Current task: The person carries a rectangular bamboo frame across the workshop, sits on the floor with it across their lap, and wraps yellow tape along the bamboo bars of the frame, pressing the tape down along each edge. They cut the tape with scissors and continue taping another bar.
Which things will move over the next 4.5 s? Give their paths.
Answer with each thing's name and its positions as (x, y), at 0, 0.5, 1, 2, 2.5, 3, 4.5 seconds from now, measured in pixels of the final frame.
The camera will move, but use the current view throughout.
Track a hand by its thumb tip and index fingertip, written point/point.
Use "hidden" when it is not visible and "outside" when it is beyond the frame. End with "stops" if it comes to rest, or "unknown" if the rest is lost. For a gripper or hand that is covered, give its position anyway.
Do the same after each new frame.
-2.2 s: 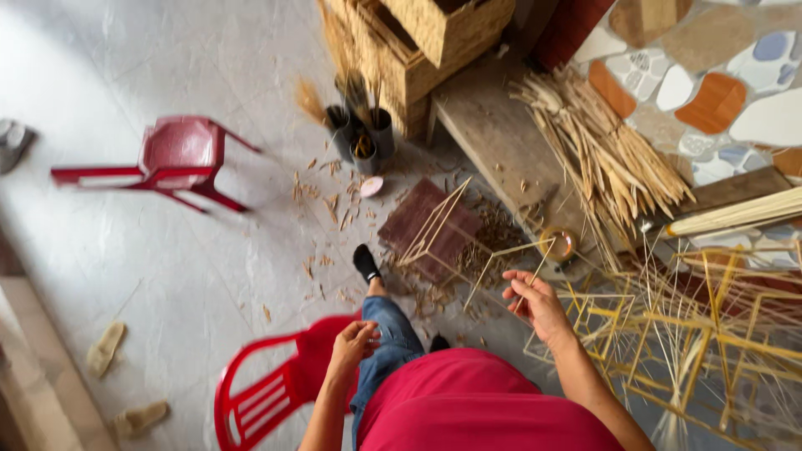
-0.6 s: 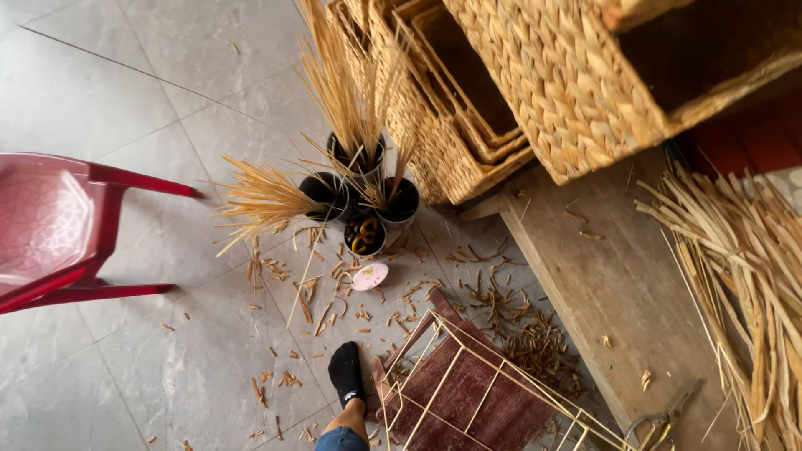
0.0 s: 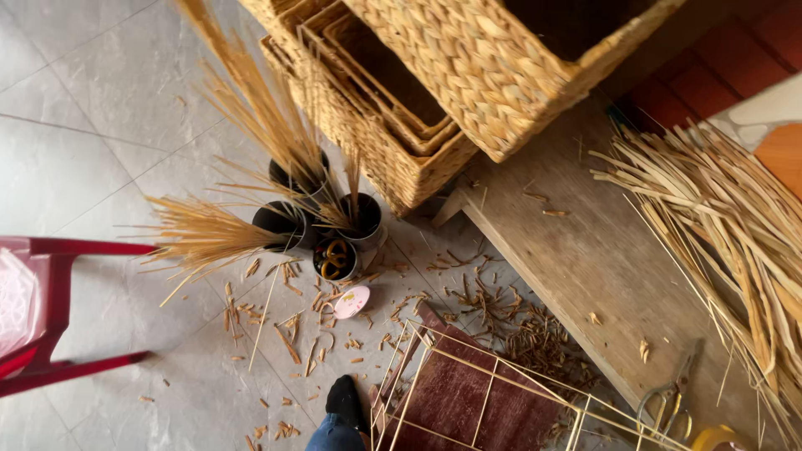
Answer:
rectangular bamboo frame: hidden (531, 408) (533, 422) outside outside outside outside
yellow tape roll: (723, 442) (723, 442) (723, 442) (723, 442) (712, 434) outside outside
left hand: (341, 407)/(344, 408) (328, 388)/(331, 389) (277, 398)/(280, 388) outside outside outside outside

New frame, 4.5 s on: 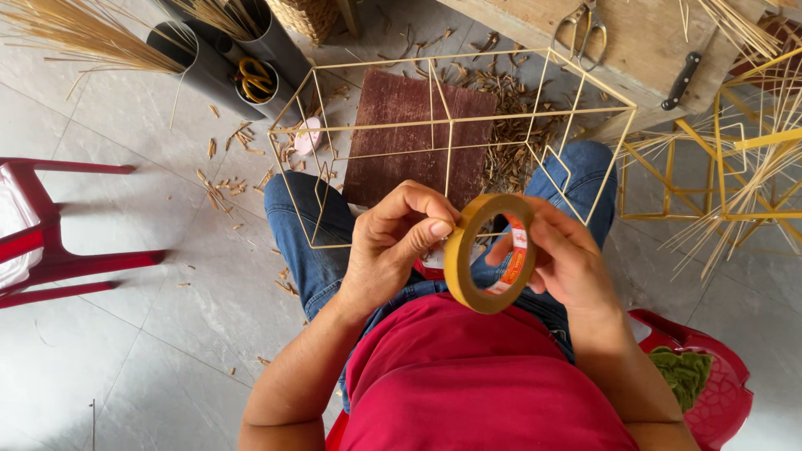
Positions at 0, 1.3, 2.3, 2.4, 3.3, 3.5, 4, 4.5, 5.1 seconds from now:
rectangular bamboo frame: (445, 144) (438, 138) (441, 133) (442, 134) (450, 150) (449, 147) (452, 129) (447, 125) (454, 123)
yellow tape roll: (491, 253) (490, 227) (382, 213) (367, 192) (360, 217) (361, 217) (356, 200) (390, 234) (409, 211)
left hand: (443, 224)/(445, 220) (421, 229)/(420, 222) (313, 173)/(317, 173) (299, 162)/(302, 166) (302, 205)/(305, 202) (303, 206)/(306, 202) (298, 199)/(307, 198) (305, 205)/(308, 204) (309, 183)/(319, 178)
right hand: (543, 221)/(508, 206) (555, 235)/(538, 200) (419, 241)/(408, 201) (401, 212)/(389, 174) (385, 242)/(389, 214) (390, 241)/(394, 214) (385, 229)/(392, 205) (411, 267)/(410, 239) (442, 236)/(434, 211)

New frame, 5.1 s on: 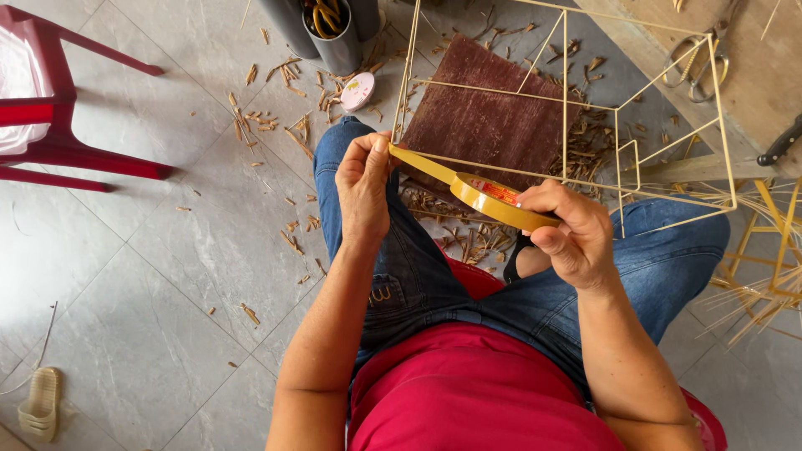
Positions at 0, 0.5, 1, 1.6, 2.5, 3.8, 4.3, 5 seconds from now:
rectangular bamboo frame: (561, 119) (563, 117) (539, 122) (531, 136) (543, 127) (536, 131) (534, 124) (520, 126)
yellow tape roll: (504, 202) (545, 202) outside (758, 219) (694, 191) (688, 189) (683, 189) (682, 183)
left hand: (379, 141)/(389, 140) (388, 145)/(402, 146) (357, 150)/(373, 152) (352, 150)/(366, 152) (391, 157)/(386, 149) (384, 165)/(377, 153) (552, 195)/(575, 182) (676, 216)/(683, 205)
right hand: (542, 240)/(523, 209) (621, 222)/(560, 203) (798, 262)/outside (743, 240)/(759, 235) (713, 206)/(714, 205) (713, 204)/(711, 205) (705, 194)/(705, 199) (705, 192)/(703, 194)

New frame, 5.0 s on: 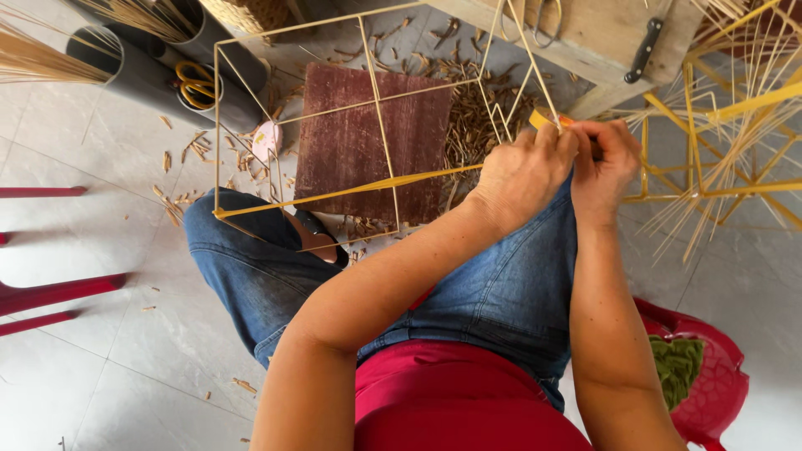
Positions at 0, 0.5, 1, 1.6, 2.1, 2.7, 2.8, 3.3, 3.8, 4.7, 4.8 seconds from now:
rectangular bamboo frame: (382, 125) (378, 119) (397, 203) (350, 215) (348, 221) (358, 216) (358, 216) (356, 216) (349, 208) (351, 193) (353, 191)
yellow tape roll: (554, 123) (561, 144) (536, 307) (385, 361) (540, 334) (627, 248) (609, 231) (571, 209) (508, 231) (493, 223) (491, 224)
left hand: (557, 157)/(558, 145) (575, 188)/(558, 166) (458, 375)/(418, 334) (305, 377)/(295, 342) (288, 365)/(277, 349) (274, 351)/(263, 343) (271, 346)/(263, 340) (260, 335)/(259, 335) (296, 335)/(293, 320) (419, 290)/(422, 258) (446, 277)/(447, 256)
right hand: (576, 124)/(577, 126) (591, 149)/(594, 150) (522, 336)/(558, 284) (389, 397)/(414, 356) (559, 448)/(554, 354) (589, 294)/(634, 259) (567, 274)/(610, 239) (542, 245)/(572, 214) (526, 237)/(524, 223) (514, 230)/(514, 214) (512, 233)/(512, 214)

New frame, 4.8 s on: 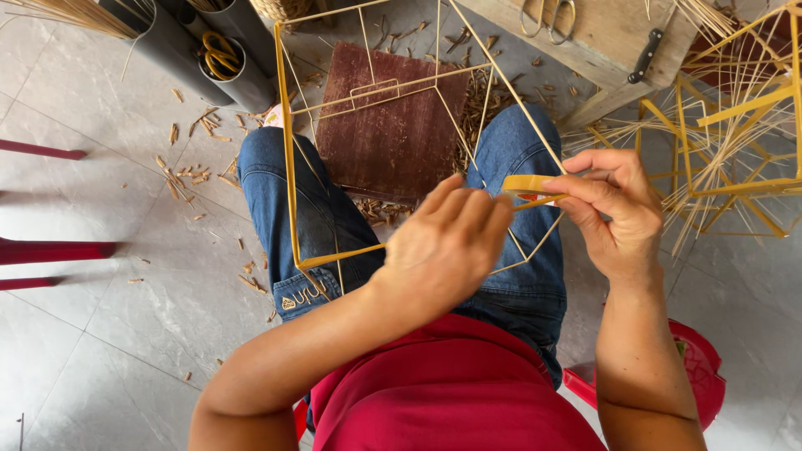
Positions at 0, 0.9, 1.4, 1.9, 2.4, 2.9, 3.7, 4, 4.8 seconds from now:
rectangular bamboo frame: (414, 144) (415, 168) (414, 167) (411, 161) (417, 194) (438, 194) (442, 164) (439, 165) (425, 178)
yellow tape roll: (534, 188) (524, 192) (524, 191) (562, 202) (463, 259) (358, 200) (458, 263) (673, 247) (710, 206)
left hand: (497, 225)/(501, 204) (366, 256)/(360, 234) (396, 264)/(406, 216) (549, 204)/(532, 202) (441, 307)/(407, 289) (282, 191)/(282, 175) (284, 241)/(280, 219) (270, 232)/(264, 222) (251, 220)/(247, 226)
right hand: (553, 197)/(555, 179) (537, 206)/(537, 184) (544, 205)/(540, 182) (555, 221)/(550, 189) (491, 257)/(501, 230) (395, 236)/(407, 204) (490, 353)/(483, 276) (707, 312)/(693, 259) (706, 216)/(727, 198)

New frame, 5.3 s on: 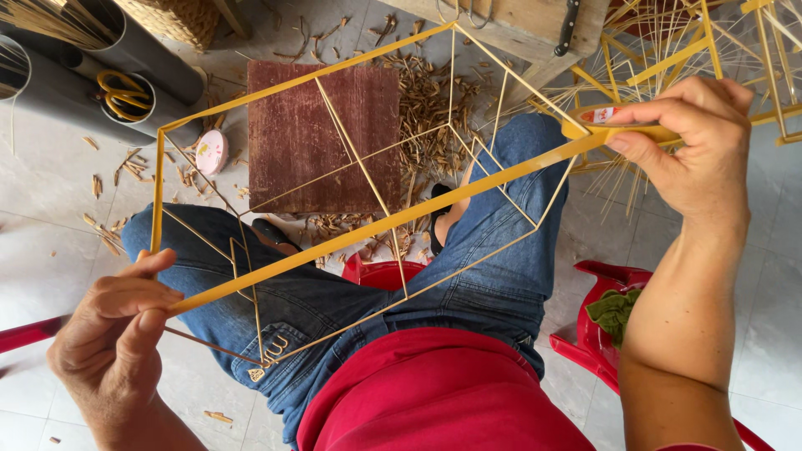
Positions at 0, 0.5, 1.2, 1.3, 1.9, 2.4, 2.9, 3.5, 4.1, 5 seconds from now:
rectangular bamboo frame: (370, 200) (365, 195) (385, 181) (386, 181) (384, 168) (378, 174) (387, 171) (386, 167) (379, 186) (357, 210)
yellow tape roll: (614, 124) (587, 112) (575, 117) (572, 119) (563, 112) (552, 115) (554, 112) (556, 123) (637, 179) (389, 297)
left hand: (159, 305)/(168, 304) (153, 296)/(165, 296) (235, 273)/(230, 255) (254, 268)/(250, 250) (397, 199)/(383, 196) (276, 254)/(246, 264) (396, 195)/(376, 191) (537, 162)/(536, 142) (623, 222)/(607, 196) (321, 349)/(314, 332)
right hand: (607, 138)/(622, 123) (587, 131)/(585, 112) (602, 132)/(595, 119) (600, 132)/(594, 121) (591, 121)/(589, 109) (582, 118)/(582, 105) (581, 113)/(582, 101) (581, 128)/(583, 116) (610, 194)/(617, 170) (389, 303)/(409, 284)

